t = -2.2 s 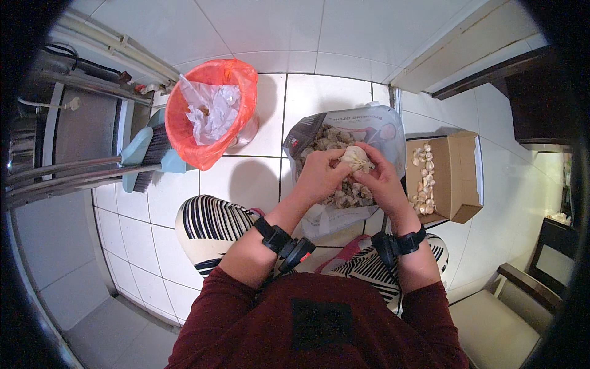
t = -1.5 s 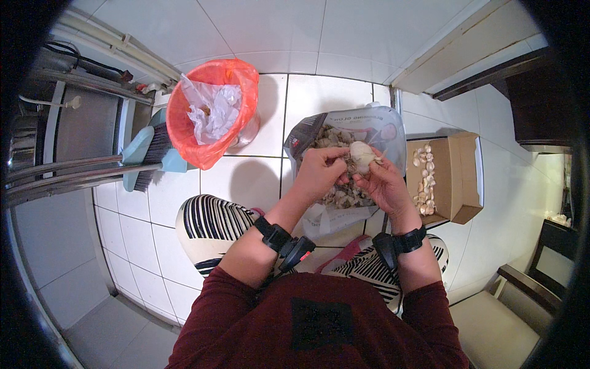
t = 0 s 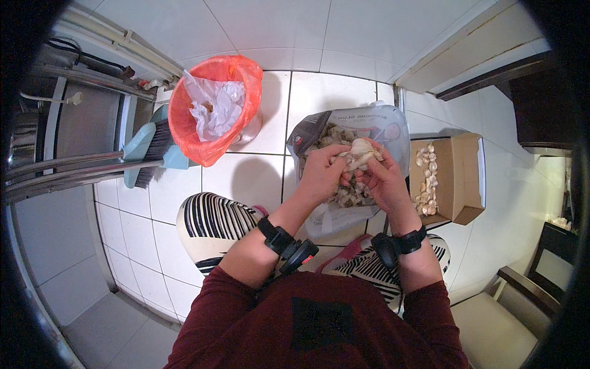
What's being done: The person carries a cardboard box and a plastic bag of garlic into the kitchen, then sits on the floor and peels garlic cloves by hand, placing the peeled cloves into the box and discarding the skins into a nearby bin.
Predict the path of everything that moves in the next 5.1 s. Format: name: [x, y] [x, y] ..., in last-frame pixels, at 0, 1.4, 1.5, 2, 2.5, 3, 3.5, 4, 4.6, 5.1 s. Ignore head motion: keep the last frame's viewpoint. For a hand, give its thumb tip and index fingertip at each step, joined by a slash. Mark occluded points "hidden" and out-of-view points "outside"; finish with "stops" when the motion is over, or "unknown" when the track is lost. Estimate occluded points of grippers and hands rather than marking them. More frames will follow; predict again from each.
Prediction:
garlic bulb: [361, 153] [363, 169] [364, 169] [365, 164] [371, 154] [360, 163] [363, 158] [362, 159] [361, 163] [359, 167]
left hand: [346, 159]/[355, 155] [353, 175]/[354, 163] [351, 172]/[353, 161] [351, 165]/[355, 156] [345, 163]/[340, 152] [348, 170]/[347, 155] [353, 164]/[352, 156] [345, 163]/[346, 159] [356, 168]/[355, 153] [342, 154]/[339, 151]
right hand: [371, 158]/[364, 140] [354, 183]/[357, 155] [355, 182]/[357, 155] [355, 176]/[359, 150] [369, 168]/[373, 138] [355, 178]/[358, 147] [364, 171]/[365, 141] [367, 170]/[362, 142] [354, 176]/[359, 150] [357, 177]/[357, 151]

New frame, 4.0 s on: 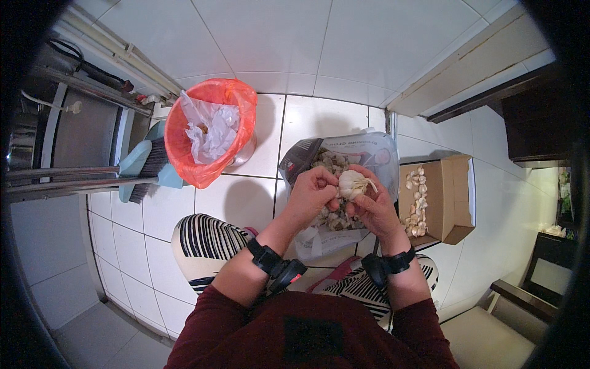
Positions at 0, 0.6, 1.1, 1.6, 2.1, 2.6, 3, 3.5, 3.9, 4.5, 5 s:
left hand: [335, 189]/[336, 184] [346, 194]/[345, 179] [333, 180]/[330, 177] [341, 179]/[336, 182] [338, 175]/[334, 169] [340, 175]/[338, 176] [345, 190]/[339, 191] [345, 187]/[340, 186] [343, 187]/[338, 181] [332, 177]/[329, 178] [343, 184]/[338, 172]
right hand: [357, 196]/[352, 169] [344, 201]/[349, 176] [346, 203]/[347, 177] [342, 197]/[345, 173] [353, 195]/[356, 168] [349, 198]/[349, 172] [347, 203]/[352, 178] [355, 194]/[355, 176] [353, 195]/[353, 177] stops

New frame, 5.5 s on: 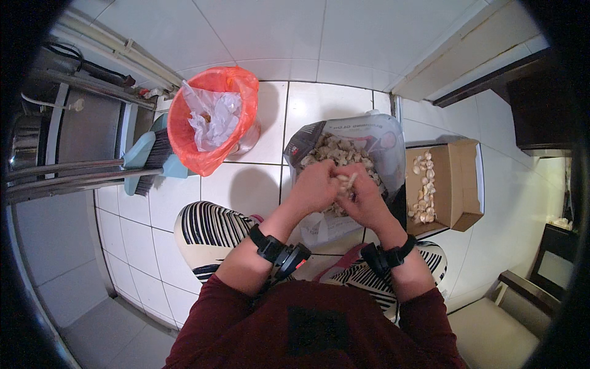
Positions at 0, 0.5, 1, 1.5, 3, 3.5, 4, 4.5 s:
garlic bulb: [346, 184] [355, 176] [362, 167] [361, 171] [355, 179] [375, 173] [367, 171] [359, 169]
loose garlic cloves: hidden [334, 177] [336, 176] [334, 172] [331, 177] [364, 175] hidden hidden
left hand: [340, 175]/[332, 180] [349, 184]/[341, 181] [340, 166]/[343, 174] [352, 177]/[344, 179] [342, 179]/[341, 184] [374, 152]/[377, 158] [406, 169]/[407, 160] [352, 172]/[345, 178]
right hand: [336, 195]/[338, 171] [345, 187]/[354, 160] [352, 179]/[356, 156] [349, 187]/[358, 157] [344, 190]/[351, 168] [361, 172]/[369, 165] [352, 175]/[362, 162] [349, 182]/[352, 159]

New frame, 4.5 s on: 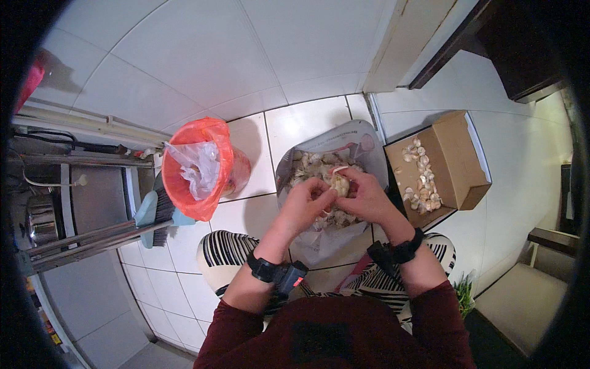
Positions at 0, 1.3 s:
left hand: [333, 190]/[329, 196] [316, 181]/[319, 187]

